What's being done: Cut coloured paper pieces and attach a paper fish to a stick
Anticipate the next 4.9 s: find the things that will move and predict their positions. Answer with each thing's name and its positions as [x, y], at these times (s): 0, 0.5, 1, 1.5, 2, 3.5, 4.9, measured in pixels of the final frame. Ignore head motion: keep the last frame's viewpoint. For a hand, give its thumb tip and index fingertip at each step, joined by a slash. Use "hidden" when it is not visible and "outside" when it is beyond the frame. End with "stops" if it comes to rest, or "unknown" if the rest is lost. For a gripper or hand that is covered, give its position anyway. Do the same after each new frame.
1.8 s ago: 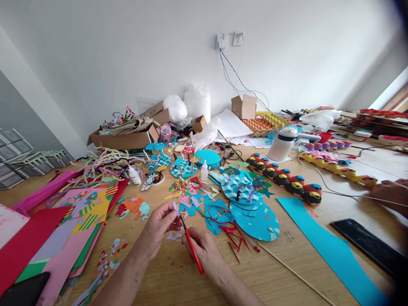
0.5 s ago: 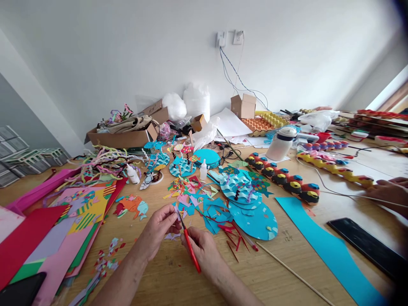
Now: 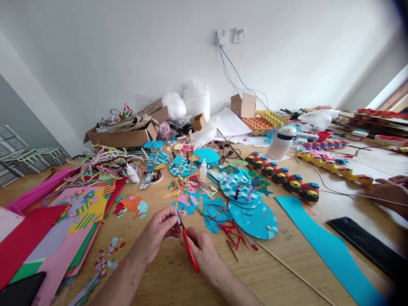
red-handled scissors: [187, 241] [186, 243] [188, 241] [196, 228] [193, 233] [224, 216] [206, 217]
small lilac paper piece: [177, 215] [176, 219] [173, 221] [181, 228] [114, 249] hidden hidden
left hand: [181, 217]/[180, 224] [181, 222]/[179, 228] [177, 221]/[174, 228] [188, 231]/[183, 236] [118, 254]/[112, 262] [183, 200]/[187, 200] [190, 227]/[189, 228]
right hand: [181, 233]/[186, 249] [179, 235]/[184, 251] [176, 236]/[182, 245] [182, 234]/[189, 231] [179, 241]/[185, 235] [212, 212]/[214, 211] [192, 224]/[199, 217]

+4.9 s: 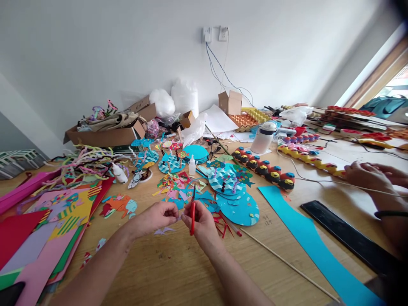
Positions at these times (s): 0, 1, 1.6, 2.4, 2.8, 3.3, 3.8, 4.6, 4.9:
red-handled scissors: [193, 210] [193, 211] [191, 213] [175, 234] stops
lilac paper piece: [178, 216] [177, 212] [174, 212] [159, 202] [158, 202] [160, 204] [159, 206] stops
left hand: [178, 220]/[177, 222] [181, 216]/[181, 218] [181, 219]/[178, 222] [166, 208]/[166, 212] [166, 207]/[166, 212] [167, 211]/[167, 216] [166, 212]/[166, 218] stops
right hand: [179, 217]/[186, 211] [181, 216]/[185, 210] [180, 215]/[185, 212] [170, 229]/[176, 240] [170, 229]/[176, 241] [169, 229]/[175, 242] stops

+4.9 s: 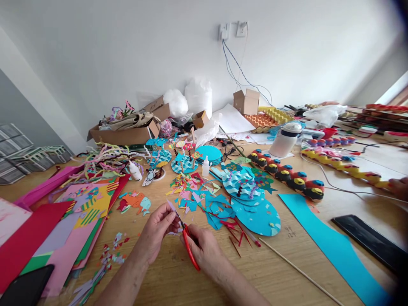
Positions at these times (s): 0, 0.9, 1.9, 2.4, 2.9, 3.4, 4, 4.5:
red-handled scissors: [187, 238] [188, 238] [187, 239] [186, 239] [186, 239] [192, 231] [197, 225] [199, 224]
lilac paper piece: [171, 207] [172, 209] [173, 212] [173, 213] [173, 214] [180, 224] [184, 227] [184, 225]
left hand: [179, 213]/[178, 217] [179, 216]/[178, 220] [178, 216]/[177, 222] [178, 216]/[177, 222] [179, 220]/[178, 225] [180, 219]/[178, 226] [188, 225]/[187, 229] [187, 225]/[185, 230]
right hand: [184, 234]/[188, 247] [184, 234]/[188, 245] [185, 235]/[187, 246] [185, 237]/[187, 246] [185, 238]/[185, 245] [181, 233]/[187, 239] [182, 235]/[191, 229] [183, 233]/[193, 228]

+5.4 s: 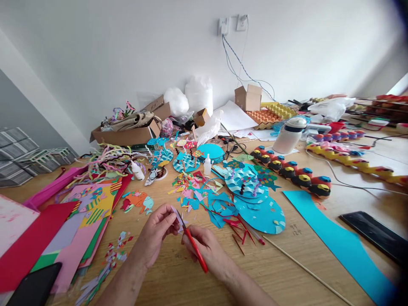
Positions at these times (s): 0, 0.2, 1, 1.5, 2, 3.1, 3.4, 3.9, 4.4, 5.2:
red-handled scissors: [191, 241] [191, 240] [192, 240] [191, 241] [191, 242] [201, 224] [201, 224] [202, 222] [200, 223] [214, 222]
lilac paper piece: [178, 218] [178, 217] [179, 218] [179, 220] [179, 221] [186, 222] [185, 221] [184, 227] [90, 279] hidden
left hand: [178, 215]/[179, 220] [179, 215]/[179, 220] [180, 216]/[179, 223] [181, 216]/[179, 223] [180, 217]/[179, 224] [187, 221]/[188, 228] [191, 224]/[189, 230] [187, 224]/[184, 229] [92, 274]/[88, 284] [108, 259]/[112, 258]
right hand: [185, 238]/[189, 249] [185, 236]/[188, 248] [185, 237]/[188, 249] [184, 236]/[191, 249] [183, 235]/[191, 251] [187, 230]/[193, 226] [186, 231]/[192, 226] [189, 226]/[195, 223] [187, 229]/[193, 226] [201, 219]/[204, 219]

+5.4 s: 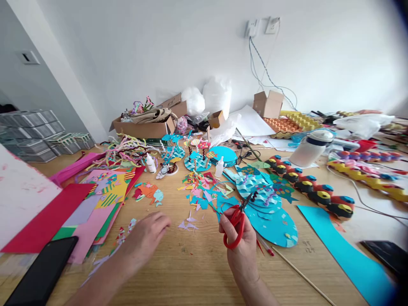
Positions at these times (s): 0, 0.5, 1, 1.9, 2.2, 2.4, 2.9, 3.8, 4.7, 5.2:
red-handled scissors: [237, 221] [246, 217] [230, 215] [216, 223] [211, 226] [212, 226] [213, 224] [214, 223] [243, 215] [238, 215]
thin lilac paper strip: hidden [206, 195] [215, 209] [196, 215] [195, 215] [196, 215] [198, 224] hidden hidden hidden
lilac paper offcuts: [188, 224] [188, 224] [188, 224] [188, 224] [188, 224] [188, 224] [188, 224] [188, 224] [205, 204] [207, 198]
left hand: [165, 227]/[173, 231] [204, 199]/[207, 198] [211, 206]/[211, 195] [199, 232]/[200, 219] [196, 236]/[196, 222] [193, 228]/[193, 218] [195, 222]/[198, 216] [174, 227]/[183, 221] [202, 225]/[207, 210] [200, 213]/[207, 211]
right hand: [222, 216]/[224, 215] [232, 210]/[234, 211] [219, 210]/[219, 212] [203, 220]/[206, 227] [202, 226]/[203, 230] [200, 224]/[203, 229] [203, 222]/[201, 224] [205, 220]/[205, 224] [233, 205]/[232, 214] [228, 206]/[228, 215]

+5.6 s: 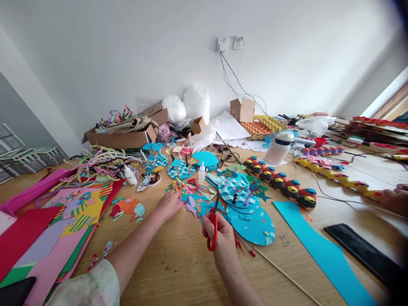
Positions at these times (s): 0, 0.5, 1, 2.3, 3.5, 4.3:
red-handled scissors: [213, 224] [212, 225] [210, 225] [207, 228] [203, 230] [200, 232]
orange paper scrap: hidden hidden hidden [183, 185] [180, 174] [180, 173]
left hand: [181, 202]/[182, 199] [184, 198]/[182, 194] [179, 190]/[181, 189] [182, 189]/[185, 185] [184, 176]/[183, 175] [185, 178]/[184, 169]
right hand: [203, 215]/[206, 225] [201, 217]/[204, 227] [199, 219]/[202, 227] [194, 222]/[201, 231] [195, 226]/[197, 232] [193, 228]/[195, 232]

